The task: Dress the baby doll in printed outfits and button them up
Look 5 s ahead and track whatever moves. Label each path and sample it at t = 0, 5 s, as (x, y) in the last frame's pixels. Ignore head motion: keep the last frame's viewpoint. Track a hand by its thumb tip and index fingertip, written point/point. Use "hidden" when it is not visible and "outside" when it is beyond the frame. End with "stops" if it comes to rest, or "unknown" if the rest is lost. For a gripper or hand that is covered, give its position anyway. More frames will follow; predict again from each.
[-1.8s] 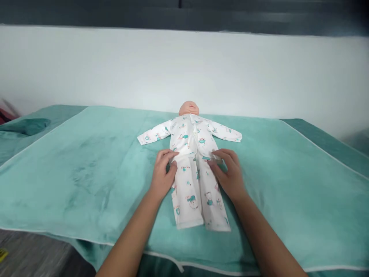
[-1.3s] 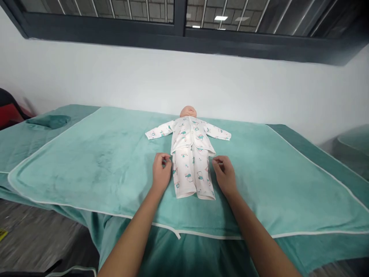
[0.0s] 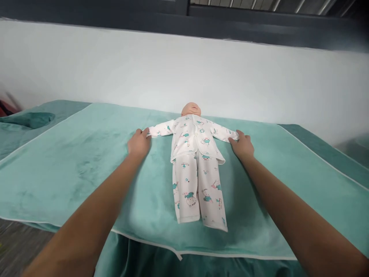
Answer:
left hand: (148, 135)/(148, 130) (173, 225)/(185, 219)
right hand: (231, 138)/(238, 132) (210, 135)/(210, 129)

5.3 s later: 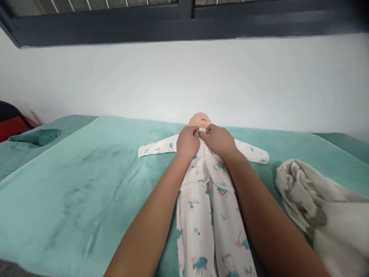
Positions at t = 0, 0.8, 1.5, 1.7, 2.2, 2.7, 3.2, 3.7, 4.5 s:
left hand: (192, 134)/(200, 129) (200, 145)/(206, 141) (203, 144)/(205, 144) (203, 144)/(204, 144) (200, 144)/(204, 143) (201, 149)/(205, 147) (204, 158)/(207, 154) (205, 157)/(207, 156) (208, 155)/(203, 156)
right hand: (198, 132)/(205, 136) (213, 147)/(209, 138) (208, 144)/(211, 143) (208, 144)/(211, 144) (207, 145)/(209, 145) (206, 149)/(207, 151) (207, 156)/(211, 156) (207, 158)/(214, 157) (209, 151)/(213, 154)

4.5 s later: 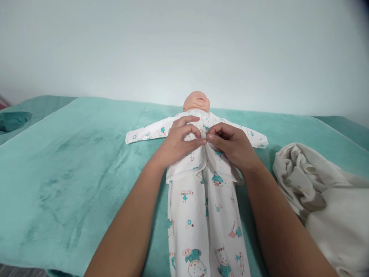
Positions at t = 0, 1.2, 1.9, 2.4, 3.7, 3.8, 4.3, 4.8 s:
white baby shirt with teal print: (201, 149) (235, 145) (164, 140) (163, 144) (164, 145) (166, 145) (231, 133) (233, 144)
left hand: (204, 142)/(199, 143) (142, 134)/(141, 121) (151, 123)/(156, 118) (158, 126)/(161, 128) (152, 131)/(156, 123) (153, 132)/(156, 122) (224, 123)/(224, 125) (225, 129)/(222, 127)
right hand: (206, 137)/(210, 140) (267, 134)/(258, 131) (205, 135)/(201, 125) (166, 132)/(166, 127) (194, 108)/(188, 107) (215, 116)/(211, 113) (227, 125)/(222, 120) (236, 125)/(232, 121)

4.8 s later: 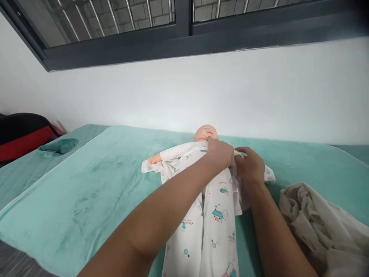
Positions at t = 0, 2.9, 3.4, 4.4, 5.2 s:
white baby shirt with teal print: (236, 175) (233, 197) stops
white baby pants with teal print: (202, 219) (204, 249) (199, 252) outside hidden
left hand: (227, 161)/(225, 157) (180, 215)/(175, 202) (173, 227)/(171, 216) outside unknown
right hand: (239, 156)/(236, 150) (210, 204)/(216, 205) (214, 232)/(221, 228) outside unknown

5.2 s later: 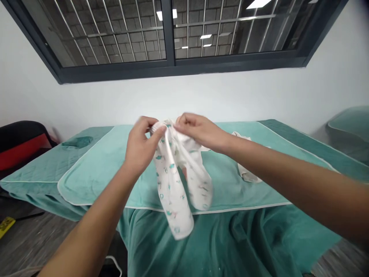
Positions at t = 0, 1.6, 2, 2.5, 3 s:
white baby shirt with teal print: (205, 148) (205, 148) (192, 144) (177, 145) (185, 157)
white baby pants with teal print: (180, 171) (164, 170) (164, 170) (172, 176) (171, 180)
left hand: (164, 130)/(160, 127) (137, 142)/(137, 144) (146, 162)/(153, 155) (171, 151)/(174, 144) (162, 165)/(169, 156)
right hand: (173, 125)/(185, 132) (149, 126)/(152, 126) (189, 136)/(194, 137) (178, 156)/(181, 157) (194, 159)/(197, 158)

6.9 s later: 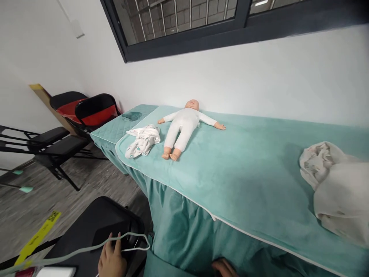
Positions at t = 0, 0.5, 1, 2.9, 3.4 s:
cream printed baby outfit: (338, 187) (338, 187) (340, 182) (278, 169) (271, 169)
left hand: (123, 256)/(124, 236) (136, 274)/outside (235, 252)/(237, 260) (219, 149)/(228, 146) (219, 146)/(225, 142)

